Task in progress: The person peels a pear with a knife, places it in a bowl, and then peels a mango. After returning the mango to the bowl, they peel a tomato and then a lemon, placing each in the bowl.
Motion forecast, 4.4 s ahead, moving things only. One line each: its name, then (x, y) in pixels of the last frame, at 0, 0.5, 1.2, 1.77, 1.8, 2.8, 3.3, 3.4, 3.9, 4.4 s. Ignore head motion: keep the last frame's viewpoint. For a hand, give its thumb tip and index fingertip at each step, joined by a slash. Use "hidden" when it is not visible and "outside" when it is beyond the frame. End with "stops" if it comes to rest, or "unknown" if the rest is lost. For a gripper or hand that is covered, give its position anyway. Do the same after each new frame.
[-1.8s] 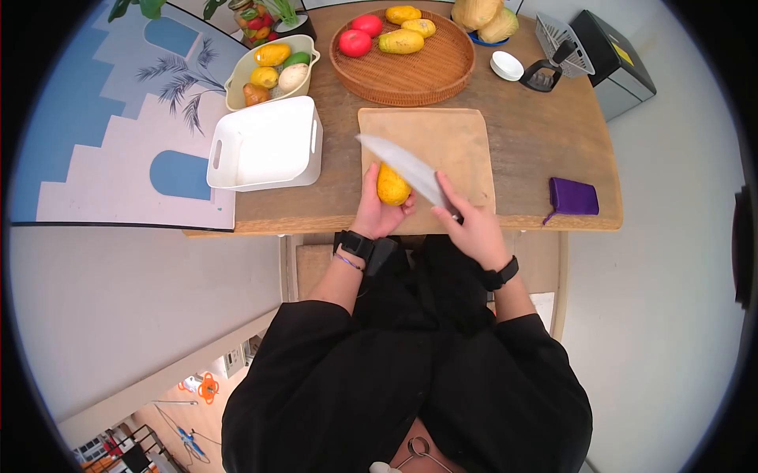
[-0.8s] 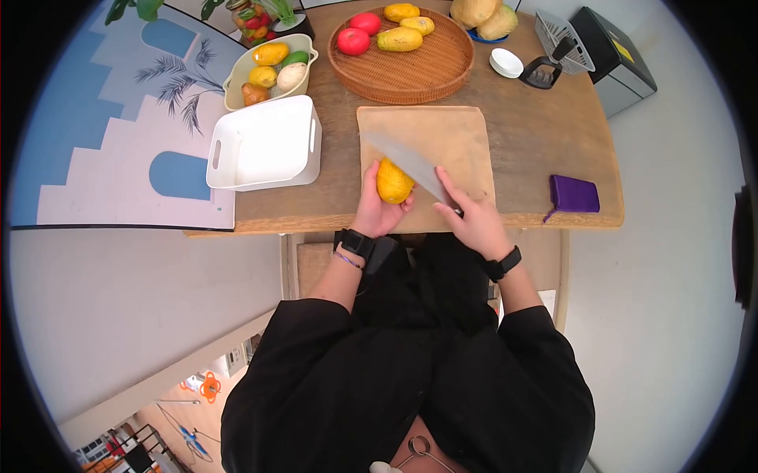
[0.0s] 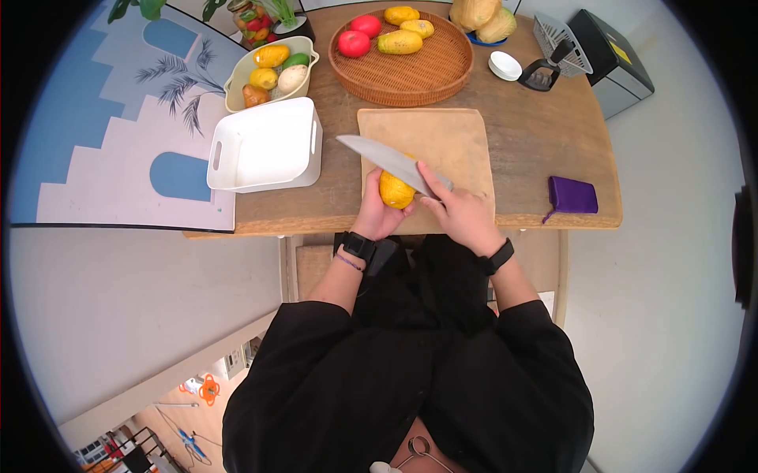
kitchen knife with black handle: (415, 175) (404, 202) (442, 155) (403, 197) (401, 198) (400, 207) (433, 158) (435, 155) (408, 189) (420, 178)
right hand: (425, 203)/(420, 166) (415, 226)/(409, 191) (447, 182)/(453, 152) (409, 221)/(406, 184) (409, 221)/(406, 184) (411, 227)/(404, 193) (436, 181)/(443, 149) (440, 182)/(446, 151) (415, 215)/(411, 181) (428, 207)/(429, 171)

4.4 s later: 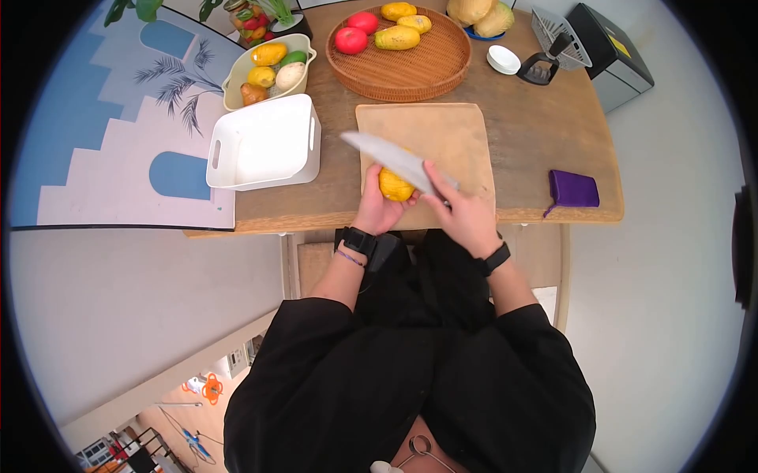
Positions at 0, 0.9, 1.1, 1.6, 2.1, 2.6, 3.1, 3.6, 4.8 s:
kitchen knife with black handle: (418, 173) (424, 166) (401, 202) (427, 156) (403, 202) (429, 158) (401, 205) (435, 153) (413, 186)
right hand: (427, 201)/(427, 165) (431, 192)/(434, 157) (414, 223)/(405, 190) (434, 183)/(436, 147) (416, 223)/(405, 191) (435, 185)/(435, 150) (415, 225)/(404, 193) (445, 180)/(447, 148) (428, 209)/(428, 173)

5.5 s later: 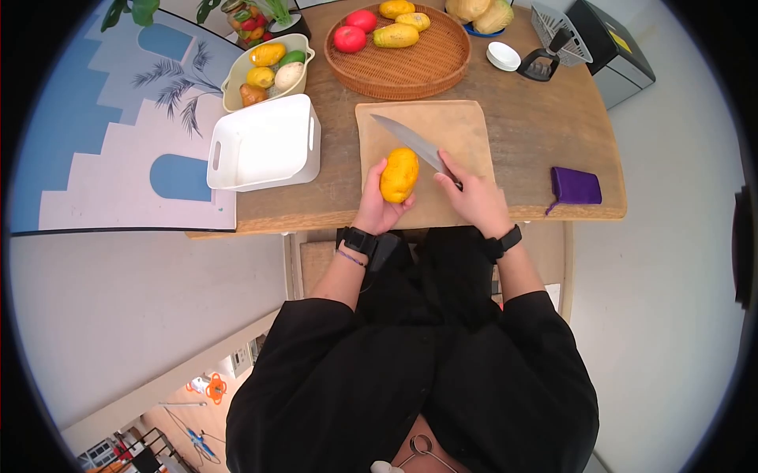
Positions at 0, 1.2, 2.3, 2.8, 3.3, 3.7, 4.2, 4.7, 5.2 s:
kitchen knife with black handle: (430, 154) (423, 165) (401, 203) (434, 149) (406, 196) (445, 149) (404, 198) (424, 164) (402, 194)
right hand: (440, 179)/(442, 149) (436, 191)/(441, 158) (414, 225)/(403, 193) (440, 175)/(446, 143) (418, 221)/(410, 186) (448, 175)/(454, 146) (416, 220)/(408, 187) (436, 191)/(442, 157) (414, 217)/(409, 184)

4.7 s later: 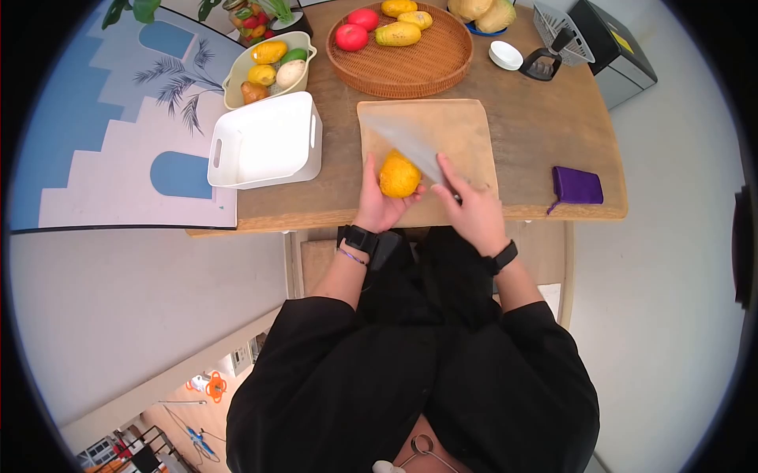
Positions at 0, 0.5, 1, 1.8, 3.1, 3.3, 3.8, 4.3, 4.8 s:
kitchen knife with black handle: (426, 162) (404, 192) (443, 156) (431, 151) (428, 162) (406, 198) (422, 158) (410, 193) (442, 152)
right hand: (438, 190)/(444, 155) (416, 216)/(411, 182) (446, 180)/(453, 154) (436, 180)/(440, 150) (437, 188)/(442, 156) (419, 219)/(413, 185) (433, 180)/(435, 155) (423, 213)/(419, 179) (450, 175)/(455, 150)

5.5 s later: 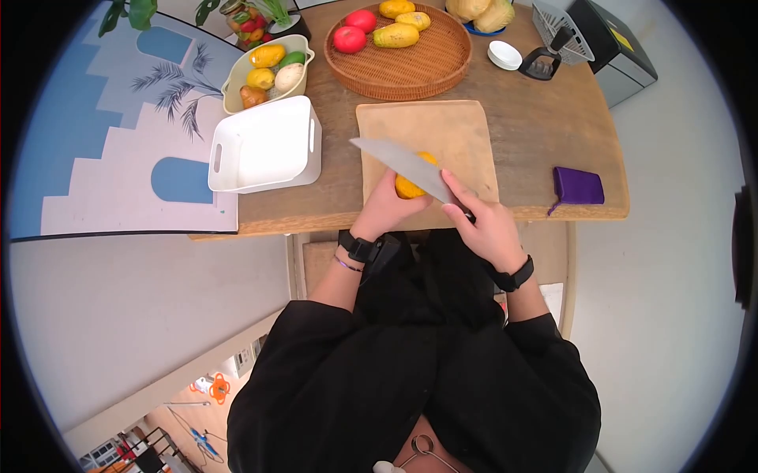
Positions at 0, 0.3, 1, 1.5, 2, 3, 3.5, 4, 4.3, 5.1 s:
yellow mango: (415, 176) (413, 180) (402, 174) (400, 173) (401, 185) (403, 184) (401, 178) (373, 169) (394, 171) (396, 187)
kitchen knife with black handle: (430, 179) (453, 164) (439, 172) (446, 165) (425, 180) (441, 175) (446, 162) (423, 183) (409, 200) (416, 188)
left hand: (430, 198)/(421, 161) (422, 200)/(409, 158) (405, 187)/(394, 151) (407, 188)/(387, 152) (419, 205)/(404, 160) (413, 208)/(404, 165) (415, 194)/(390, 158) (366, 157)/(367, 145) (367, 165)/(377, 160) (370, 167)/(385, 158)
right hand: (447, 207)/(446, 171) (460, 192)/(463, 158) (445, 200)/(453, 165) (450, 197)/(458, 163) (433, 206)/(435, 169) (456, 203)/(462, 161) (457, 191)/(462, 160) (435, 213)/(442, 176) (417, 223)/(419, 186) (426, 215)/(426, 177)

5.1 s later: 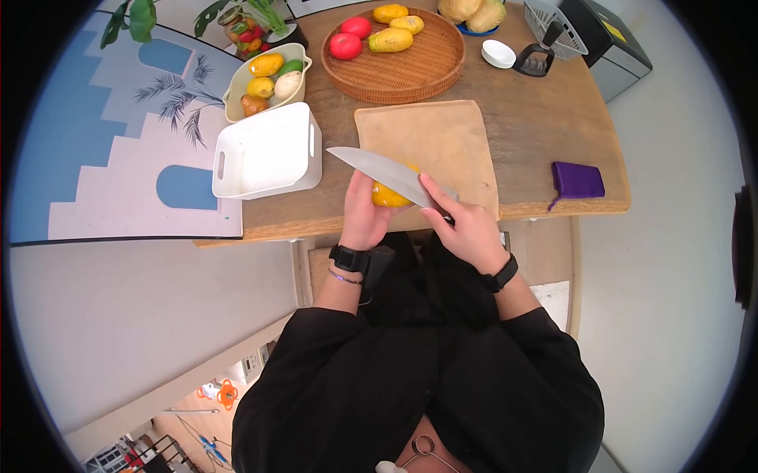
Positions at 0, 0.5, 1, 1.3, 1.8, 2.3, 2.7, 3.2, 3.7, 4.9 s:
yellow mango: (394, 187) (391, 181) (394, 180) (391, 175) (386, 181) (378, 178) (383, 186) (393, 185) (268, 154) (202, 89)
kitchen knife with black handle: (413, 187) (411, 175) (404, 197) (413, 187) (426, 167) (428, 173) (418, 183) (463, 156) (501, 172) (517, 166)
left hand: (368, 169)/(383, 159) (358, 168)/(386, 155) (409, 207)/(393, 164) (407, 194)/(380, 156) (401, 192)/(368, 160) (397, 206)/(395, 164) (389, 215)/(398, 172) (407, 219)/(392, 172) (289, 179)/(256, 156) (414, 197)/(418, 173)
right hand: (425, 213)/(423, 176) (424, 205)/(425, 168) (422, 219)/(416, 181) (424, 216)/(421, 177) (439, 193)/(438, 164) (443, 198)/(449, 160) (438, 202)/(438, 164) (472, 183)/(476, 155) (509, 199)/(517, 168) (568, 126)/(556, 85)

